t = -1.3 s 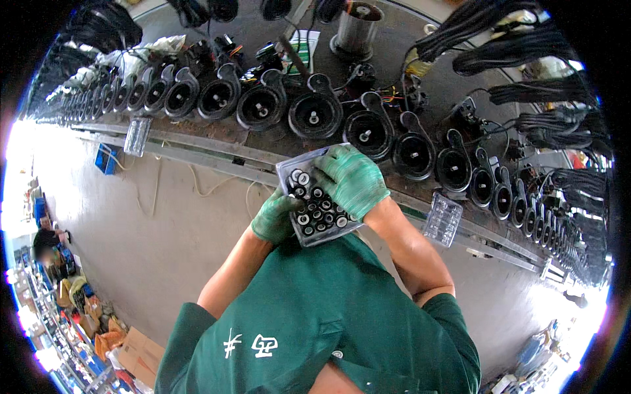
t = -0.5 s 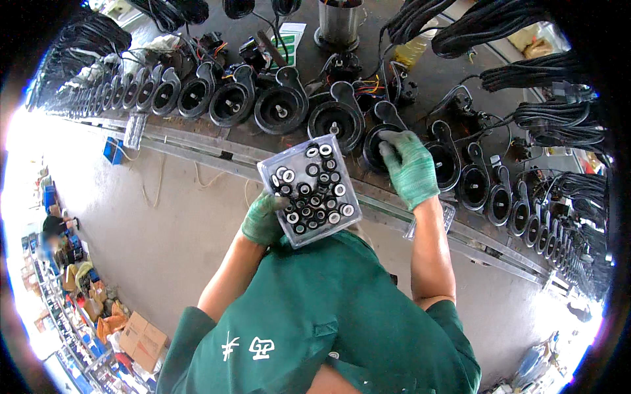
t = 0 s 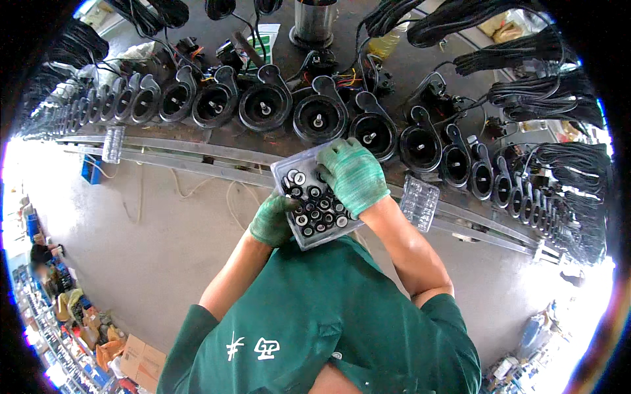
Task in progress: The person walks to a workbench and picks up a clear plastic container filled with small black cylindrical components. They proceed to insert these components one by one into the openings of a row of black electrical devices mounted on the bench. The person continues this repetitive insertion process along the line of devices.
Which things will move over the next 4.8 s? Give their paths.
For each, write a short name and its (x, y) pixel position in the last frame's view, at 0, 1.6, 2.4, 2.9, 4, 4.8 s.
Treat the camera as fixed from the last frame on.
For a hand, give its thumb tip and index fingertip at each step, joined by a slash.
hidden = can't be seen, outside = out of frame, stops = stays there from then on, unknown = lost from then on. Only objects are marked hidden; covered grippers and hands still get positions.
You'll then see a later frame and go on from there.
clear plastic container of components: (317, 195) (394, 206) (421, 214) (434, 223) (429, 233) (451, 228)
small black cylindrical component: hidden (451, 154) (436, 152) (426, 151) stops
small black cylindrical component: hidden hidden hidden (438, 193) (453, 165) (453, 165)
left hand: (297, 204)/(314, 176) (383, 218)/(387, 191) (414, 226)/(411, 197) (430, 236)/(424, 206) (421, 242)/(428, 214) (447, 241)/(444, 212)
right hand: (322, 170)/(322, 159) (448, 162)/(448, 156) (442, 189)/(445, 176) (441, 203)/(443, 189) (443, 224)/(447, 213) (452, 219)/(456, 209)

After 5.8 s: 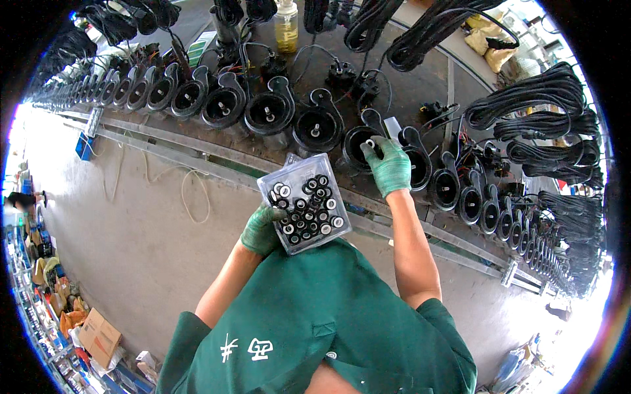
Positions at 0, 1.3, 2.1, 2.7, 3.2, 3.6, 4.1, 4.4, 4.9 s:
clear plastic container of components: (305, 204) (331, 210) (362, 219) (373, 231) (382, 237) (380, 236) (411, 240) (430, 245) (436, 244)
small black cylindrical component: hidden hidden hidden hidden (369, 221) (438, 209) (461, 200) (466, 204) (466, 204)
left hand: (285, 213)/(304, 188) (310, 218)/(325, 198) (348, 225)/(356, 206) (359, 238)/(367, 217) (366, 240)/(380, 219) (363, 241)/(376, 222) (402, 248)/(405, 227) (422, 251)/(423, 229) (430, 251)/(431, 232)
right hand: (364, 146)/(374, 139) (412, 167)/(414, 161) (376, 212)/(371, 201) (441, 190)/(443, 184) (379, 231)/(375, 219) (437, 215)/(440, 206) (465, 198)/(468, 190) (439, 234)/(436, 224) (468, 220)/(471, 213)

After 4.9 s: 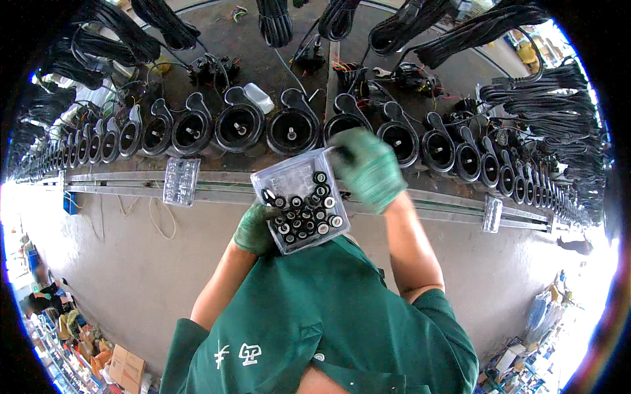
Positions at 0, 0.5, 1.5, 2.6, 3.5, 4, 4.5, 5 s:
clear plastic container of components: (300, 200) (325, 204) (339, 211) (419, 216) (434, 219) (441, 220) (449, 223) (464, 221)
small black cylindrical component: (335, 151) (396, 144) stops
left hand: (278, 210)/(297, 188) (305, 214)/(319, 191) (318, 216)/(336, 195) (407, 222)/(408, 194) (429, 225)/(424, 207) (424, 206)/(434, 200) (436, 211)/(444, 207) (449, 214)/(458, 209)
right hand: (334, 157)/(337, 146) (399, 142)/(398, 132) (446, 160)/(449, 154) (405, 209)/(395, 196) (462, 161)/(463, 156) (447, 223)/(444, 211) (442, 228)/(437, 221) (459, 236)/(455, 225)

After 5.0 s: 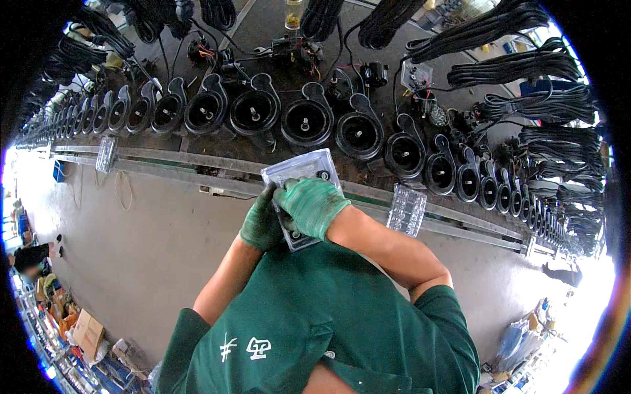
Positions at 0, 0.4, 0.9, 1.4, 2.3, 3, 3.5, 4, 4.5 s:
clear plastic container of components: (305, 199) (312, 199) (303, 198) (301, 197) (322, 202) (329, 199) (342, 208) (358, 217) (361, 223)
left hand: (267, 185)/(295, 182) (277, 184)/(308, 180) (262, 184)/(295, 177) (263, 185)/(297, 178) (291, 185)/(322, 182) (297, 182)/(326, 179) (310, 198)/(329, 187) (328, 202)/(355, 196) (333, 209)/(361, 206)
right hand: (287, 217)/(285, 201) (301, 214)/(294, 201) (363, 132)/(360, 125) (333, 163)/(327, 151) (324, 207)/(322, 193) (350, 195)/(349, 180) (406, 155)/(406, 147) (382, 205)/(377, 191) (422, 194)/(424, 187)

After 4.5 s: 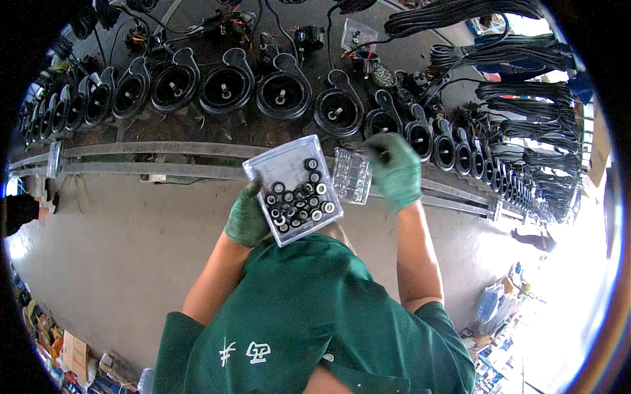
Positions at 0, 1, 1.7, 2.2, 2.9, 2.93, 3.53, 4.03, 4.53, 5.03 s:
clear plastic container of components: (293, 190) (367, 189) (375, 193) (390, 195) (403, 203) (403, 203) (416, 197) (434, 199) stops
small black cylindrical component: (357, 149) (384, 134) stops
small black cylindrical component: hidden (378, 164) (416, 141) stops
small black cylindrical component: hidden hidden hidden hidden (455, 152) (453, 151) (442, 155) stops
small black cylindrical component: hidden hidden hidden hidden hidden hidden hidden (443, 193) (467, 159) (463, 160)
left hand: (257, 177)/(294, 173) (346, 181)/(356, 171) (356, 184)/(359, 171) (373, 190)/(374, 176) (391, 189)/(395, 185) (391, 188)/(395, 186) (406, 183)/(409, 178) (425, 192)/(424, 184) (431, 196)/(426, 184) (435, 193)/(428, 181)
right hand: (363, 154)/(365, 146) (375, 171)/(375, 155) (413, 139)/(416, 134) (419, 166)/(419, 155) (450, 157)/(455, 153) (449, 156)/(453, 152) (438, 188)/(437, 177) (448, 199)/(444, 185) (467, 166)/(469, 160) (462, 177)/(463, 167)

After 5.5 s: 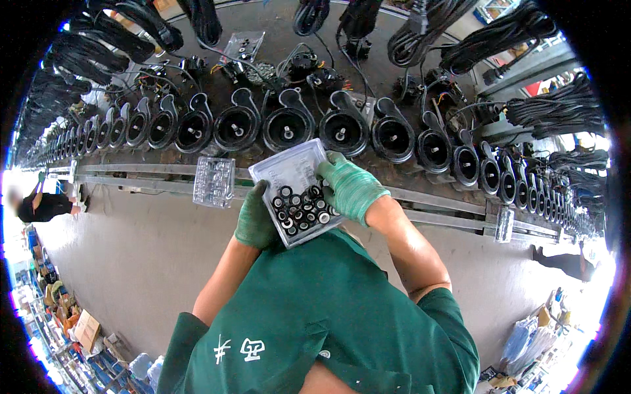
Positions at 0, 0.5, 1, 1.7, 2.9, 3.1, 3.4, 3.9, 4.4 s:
clear plastic container of components: (298, 193) (328, 198) (334, 197) (321, 190) (377, 198) (380, 200) (389, 203) (410, 204) (425, 205)
small black cylindrical component: hidden hidden (401, 134) (389, 141) stops
left hand: (262, 180)/(291, 173) (295, 186)/(321, 180) (299, 184)/(327, 179) (287, 172)/(320, 172) (346, 186)/(363, 179) (351, 191)/(367, 181) (364, 189)/(382, 183) (390, 189)/(401, 184) (408, 195)/(412, 186)
right hand: (327, 190)/(321, 171) (358, 196)/(349, 181) (400, 142)/(405, 136) (393, 163)/(387, 148) (433, 151)/(434, 142) (432, 156)/(430, 145) (412, 197)/(399, 185) (458, 172)/(460, 164) (460, 174)/(461, 164)

